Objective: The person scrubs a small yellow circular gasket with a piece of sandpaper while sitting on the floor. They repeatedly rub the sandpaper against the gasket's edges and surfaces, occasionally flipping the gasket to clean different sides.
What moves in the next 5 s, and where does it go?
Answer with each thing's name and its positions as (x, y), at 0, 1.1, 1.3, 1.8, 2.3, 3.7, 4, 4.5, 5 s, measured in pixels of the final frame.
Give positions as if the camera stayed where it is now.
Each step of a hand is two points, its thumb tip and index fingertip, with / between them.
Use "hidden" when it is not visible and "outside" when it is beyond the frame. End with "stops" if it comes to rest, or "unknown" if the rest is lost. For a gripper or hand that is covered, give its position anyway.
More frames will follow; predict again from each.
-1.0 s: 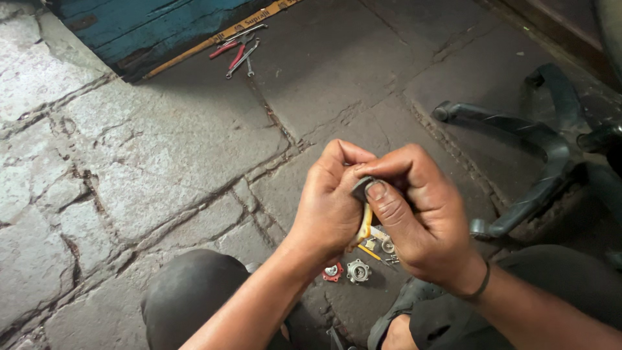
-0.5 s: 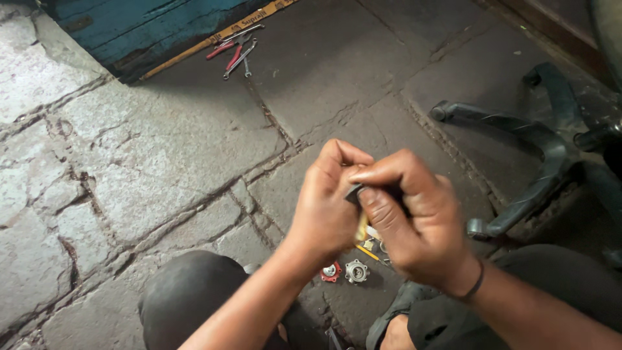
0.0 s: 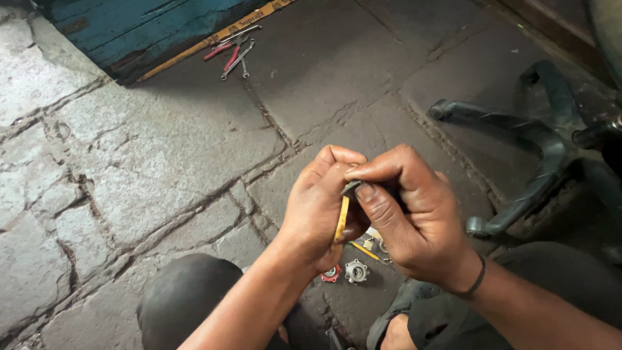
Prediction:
yellow gasket: (342, 217) (356, 219) (355, 217) (359, 222) (356, 219) (349, 219) (351, 222) (351, 224) (352, 217)
dark piece of sandpaper: (353, 188) (415, 138) (387, 169) (364, 182) (361, 192) (361, 201) (357, 196) (359, 198) (354, 188)
right hand: (363, 187)/(361, 180) (428, 136)/(407, 125) (398, 171)/(391, 158) (372, 187)/(363, 176) (373, 193)/(373, 182) (374, 194)/(374, 185) (368, 196)/(372, 187) (371, 194)/(375, 185) (365, 196)/(369, 187)

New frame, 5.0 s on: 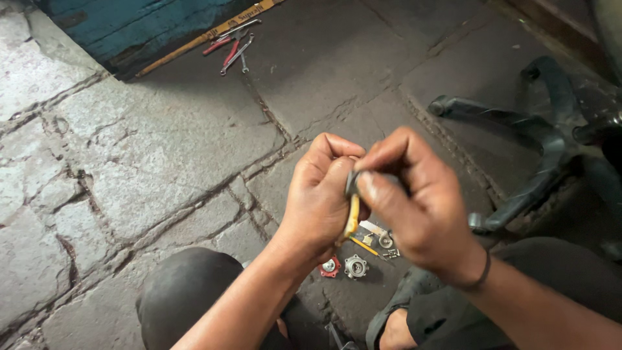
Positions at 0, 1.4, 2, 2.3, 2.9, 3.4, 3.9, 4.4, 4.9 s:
yellow gasket: (353, 211) (346, 208) (322, 197) (327, 195) (199, 267) (174, 286) (150, 304) (127, 322) (287, 179)
dark piece of sandpaper: (355, 182) (424, 124) (360, 225) (411, 158) (424, 142) (407, 156) (386, 173) (385, 169) (373, 161)
left hand: (349, 159)/(354, 157) (346, 164)/(350, 157) (327, 154)/(330, 145) (326, 146)/(327, 141) (193, 211)/(184, 202) (175, 303)/(160, 301) outside (79, 296)/(66, 293) (281, 120)/(279, 111)
right hand: (366, 190)/(370, 181) (434, 134)/(410, 103) (362, 236)/(363, 199) (426, 169)/(398, 135) (429, 153)/(417, 130) (409, 168)/(400, 136) (387, 181)/(381, 145) (386, 183)/(384, 148) (373, 177)/(365, 142)

